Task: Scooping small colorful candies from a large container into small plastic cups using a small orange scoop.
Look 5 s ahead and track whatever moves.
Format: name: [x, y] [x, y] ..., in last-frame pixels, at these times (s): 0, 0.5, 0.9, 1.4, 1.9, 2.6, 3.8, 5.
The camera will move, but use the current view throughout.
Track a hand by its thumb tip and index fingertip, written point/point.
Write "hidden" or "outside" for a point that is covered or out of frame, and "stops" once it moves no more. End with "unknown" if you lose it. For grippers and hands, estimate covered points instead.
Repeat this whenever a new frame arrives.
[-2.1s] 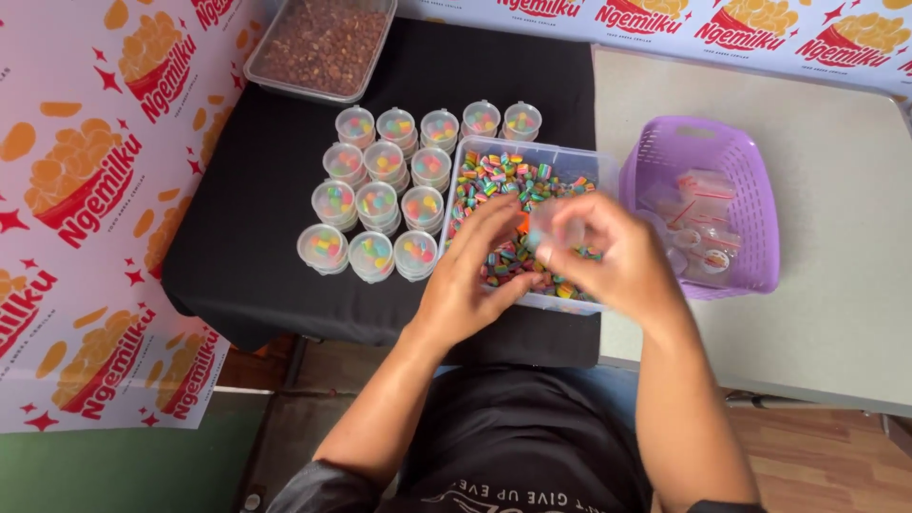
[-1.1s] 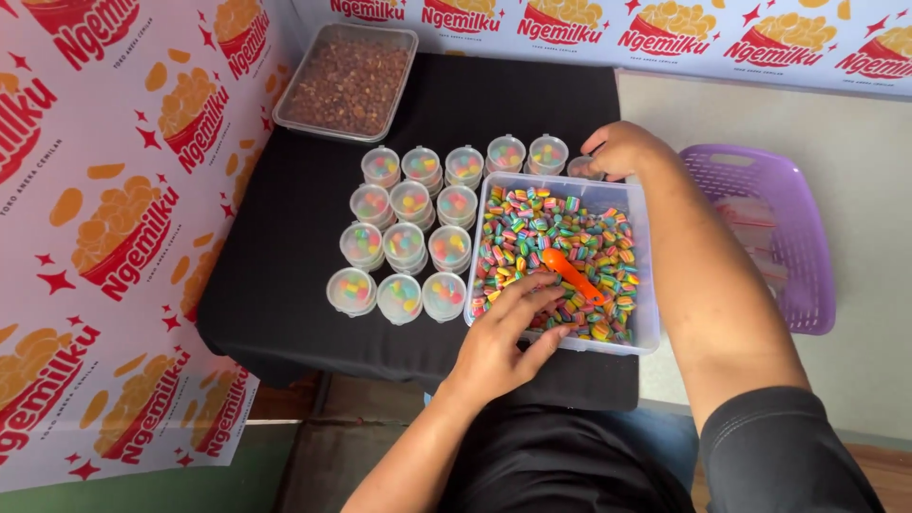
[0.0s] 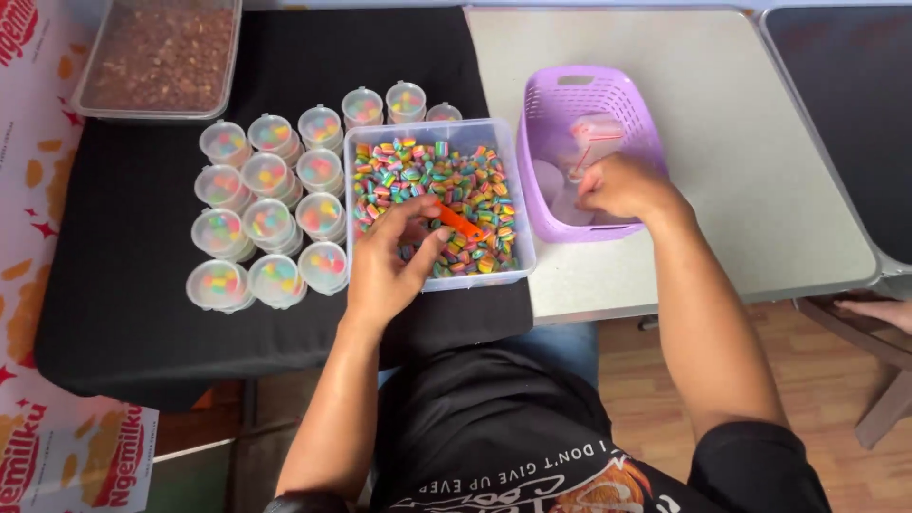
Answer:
clear lidded plastic cup: [573, 208] [573, 200] [487, 195] [395, 209] [380, 204] [395, 206] [412, 209] [430, 216]
small orange scoop: [456, 219] [456, 219] [456, 219] [443, 209] [462, 196] [505, 200] [485, 200] [461, 207]
left hand: [444, 233]/[436, 202] [446, 233]/[435, 198] [469, 252]/[442, 188] [425, 223]/[387, 182] [412, 217]/[360, 172] [426, 227]/[375, 174] [439, 232]/[401, 183] [455, 245]/[422, 190]
right hand: [582, 207]/[579, 198] [584, 191]/[582, 181] [505, 182]/[505, 171] [453, 217]/[467, 217] [470, 209]/[479, 204] [512, 189]/[509, 191] [503, 188]/[489, 190] [478, 216]/[462, 206]

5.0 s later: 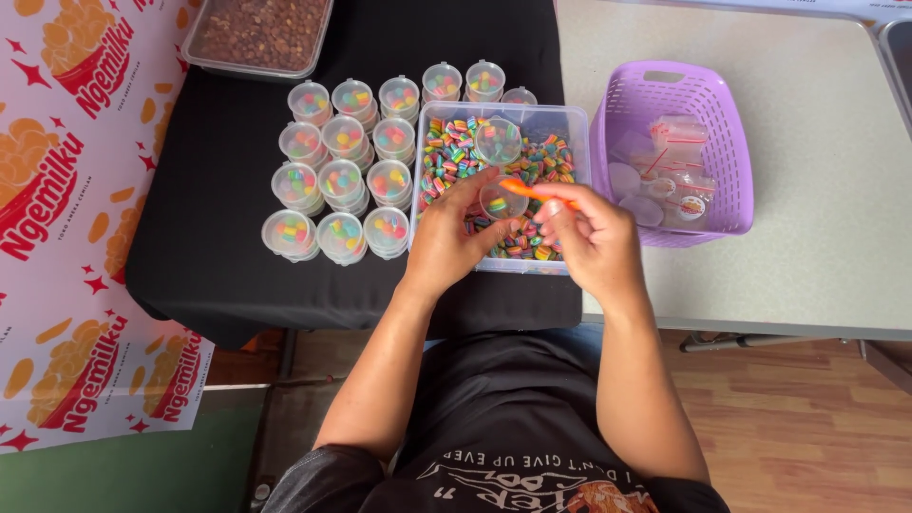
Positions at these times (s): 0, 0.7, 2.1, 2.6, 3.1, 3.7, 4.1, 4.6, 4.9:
clear lidded plastic cup: [503, 197] [500, 194] [495, 187] [497, 191] [504, 203] [512, 205] [511, 204] [499, 193] [480, 183]
small orange scoop: [534, 192] [570, 226] [544, 215] [556, 199] [531, 206] [526, 210] [522, 215] [563, 200] [570, 196]
left hand: [523, 229]/[500, 170] [519, 225]/[494, 168] [515, 213]/[486, 160] [513, 223]/[488, 167] [521, 234]/[502, 174] [526, 236]/[509, 177] [522, 236]/[509, 177] [519, 225]/[492, 167] [500, 208]/[463, 153]
right hand: [552, 203]/[538, 190] [577, 221]/[574, 215] [564, 217]/[550, 214] [585, 211]/[570, 196] [558, 214]/[547, 201] [544, 217]/[539, 204] [533, 223]/[540, 212] [583, 215]/[576, 202] [593, 201]/[589, 185]

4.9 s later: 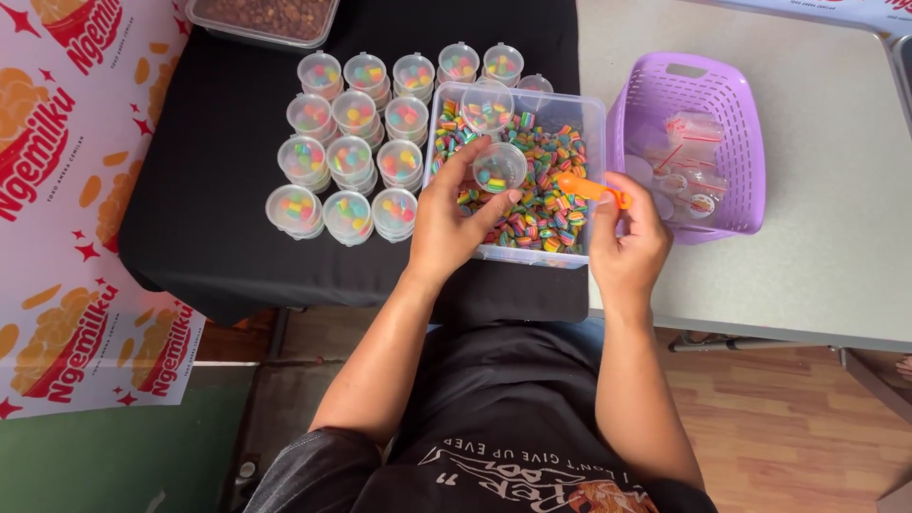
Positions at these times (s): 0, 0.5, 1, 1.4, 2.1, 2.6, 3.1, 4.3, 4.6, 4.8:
clear lidded plastic cup: [499, 168] [502, 168] [504, 170] [503, 170] [508, 175] [492, 159] [489, 156] [518, 184] stops
small orange scoop: [589, 188] [565, 194] [556, 182] [558, 190] [577, 172] [548, 184] [532, 187] [545, 187] stops
left hand: [517, 196]/[483, 136] [525, 198]/[491, 135] [527, 201]/[495, 138] [523, 202]/[493, 139] [525, 208]/[501, 146] [510, 185]/[480, 133] [508, 181]/[475, 126] [533, 216]/[515, 155] stops
right hand: [612, 194]/[610, 178] [572, 196]/[564, 186] [564, 183]/[558, 180] [582, 189]/[567, 180] [608, 181]/[596, 165] [567, 182]/[548, 176] [554, 183]/[534, 177] [579, 190]/[553, 177] [581, 189]/[555, 178] [569, 199]/[552, 188]

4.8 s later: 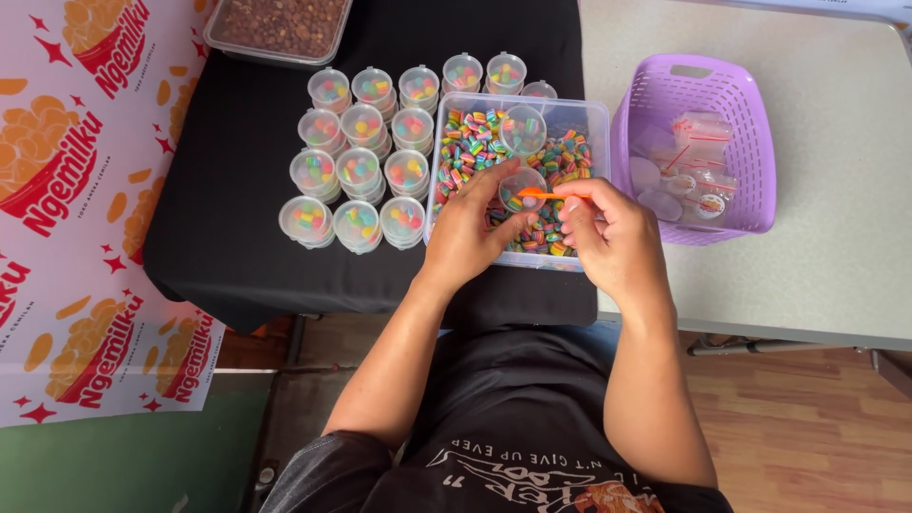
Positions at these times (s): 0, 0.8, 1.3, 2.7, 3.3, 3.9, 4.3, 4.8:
clear lidded plastic cup: [522, 190] [505, 175] [506, 175] [500, 170] stops
small orange scoop: [546, 195] [635, 182] [596, 216] [571, 180] [575, 122] [577, 127] [559, 129] [568, 124]
left hand: [536, 220]/[517, 163] [524, 203]/[493, 148] [524, 204]/[495, 149] [519, 196]/[488, 142] stops
right hand: [572, 203]/[555, 193] [655, 181]/[665, 169] [599, 214]/[586, 205] [582, 188]/[572, 180] [587, 117]/[582, 115] [587, 118]/[591, 122] [572, 122]/[567, 122] [583, 115]/[574, 116]

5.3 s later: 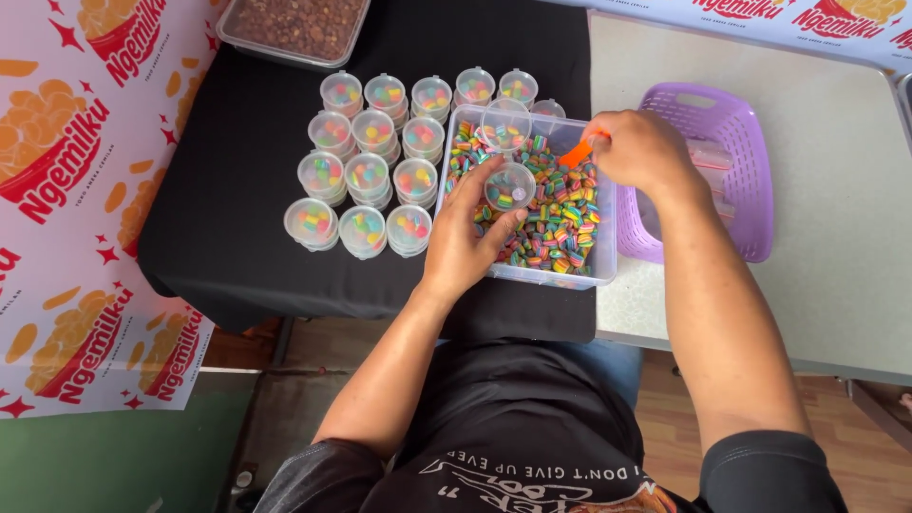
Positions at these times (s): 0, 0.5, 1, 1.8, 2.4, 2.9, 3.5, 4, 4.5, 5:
clear lidded plastic cup: [509, 187] [510, 187] [510, 188] [507, 185] [470, 169] [476, 171] [460, 167] [476, 170] [457, 167] [460, 166]
small orange scoop: [579, 152] [573, 145] [576, 148] [582, 154] [530, 141] [539, 139] [529, 153] [551, 144] [528, 164] [515, 159]
left hand: [523, 214]/[499, 157] [523, 215]/[501, 157] [524, 215]/[500, 157] [522, 212]/[498, 154] [493, 193]/[446, 144] [497, 195]/[451, 144] [484, 189]/[433, 144] [498, 194]/[453, 144] [479, 188]/[427, 143] [483, 188]/[431, 141]
right hand: [601, 140]/[590, 143] [585, 134]/[583, 141] [590, 138]/[582, 144] [599, 148]/[584, 157] [549, 140]/[542, 141] [557, 132]/[549, 131] [556, 155]/[540, 153] [568, 143]/[556, 141] [554, 164]/[536, 162] [538, 162]/[525, 163]

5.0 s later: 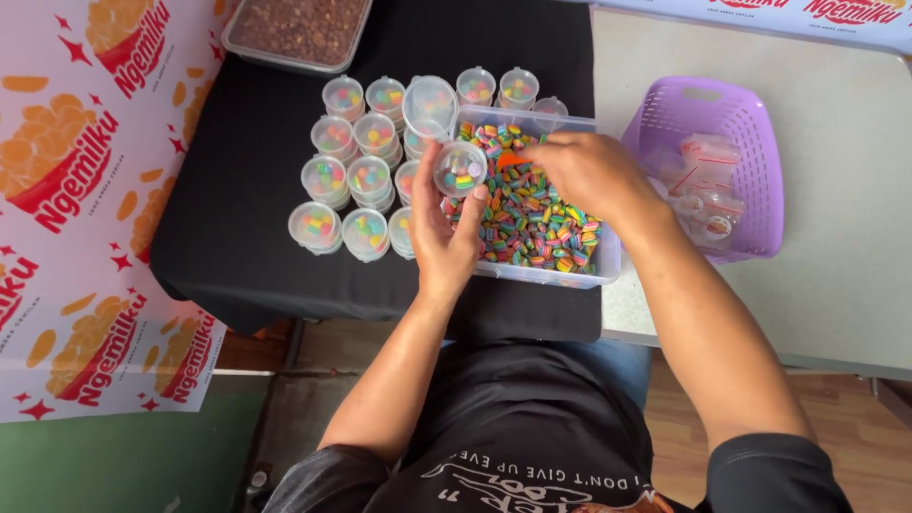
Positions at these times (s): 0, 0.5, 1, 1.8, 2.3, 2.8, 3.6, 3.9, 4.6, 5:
clear lidded plastic cup: [459, 168] [470, 173] [468, 174] [472, 174] [493, 176] [513, 189] [515, 193] [516, 193] [516, 192] [510, 187]
small orange scoop: [516, 160] [529, 140] [527, 147] [529, 156] [561, 150] [550, 178] [542, 183] [540, 185] [564, 167] [554, 196]
left hand: [482, 190]/[430, 144] [493, 196]/[447, 148] [490, 197]/[443, 149] [495, 196]/[448, 148] [517, 202]/[477, 150] [530, 217]/[506, 162] [534, 217]/[510, 162] [535, 217]/[510, 161] [535, 218]/[511, 163] [523, 211]/[495, 161]
right hand: [539, 162]/[526, 163] [538, 140]/[532, 133] [548, 136]/[535, 136] [547, 146]/[540, 148] [593, 141]/[583, 139] [584, 169]/[570, 163] [569, 181]/[553, 172] [570, 185]/[551, 175] [598, 182]/[580, 162] [570, 219]/[555, 199]

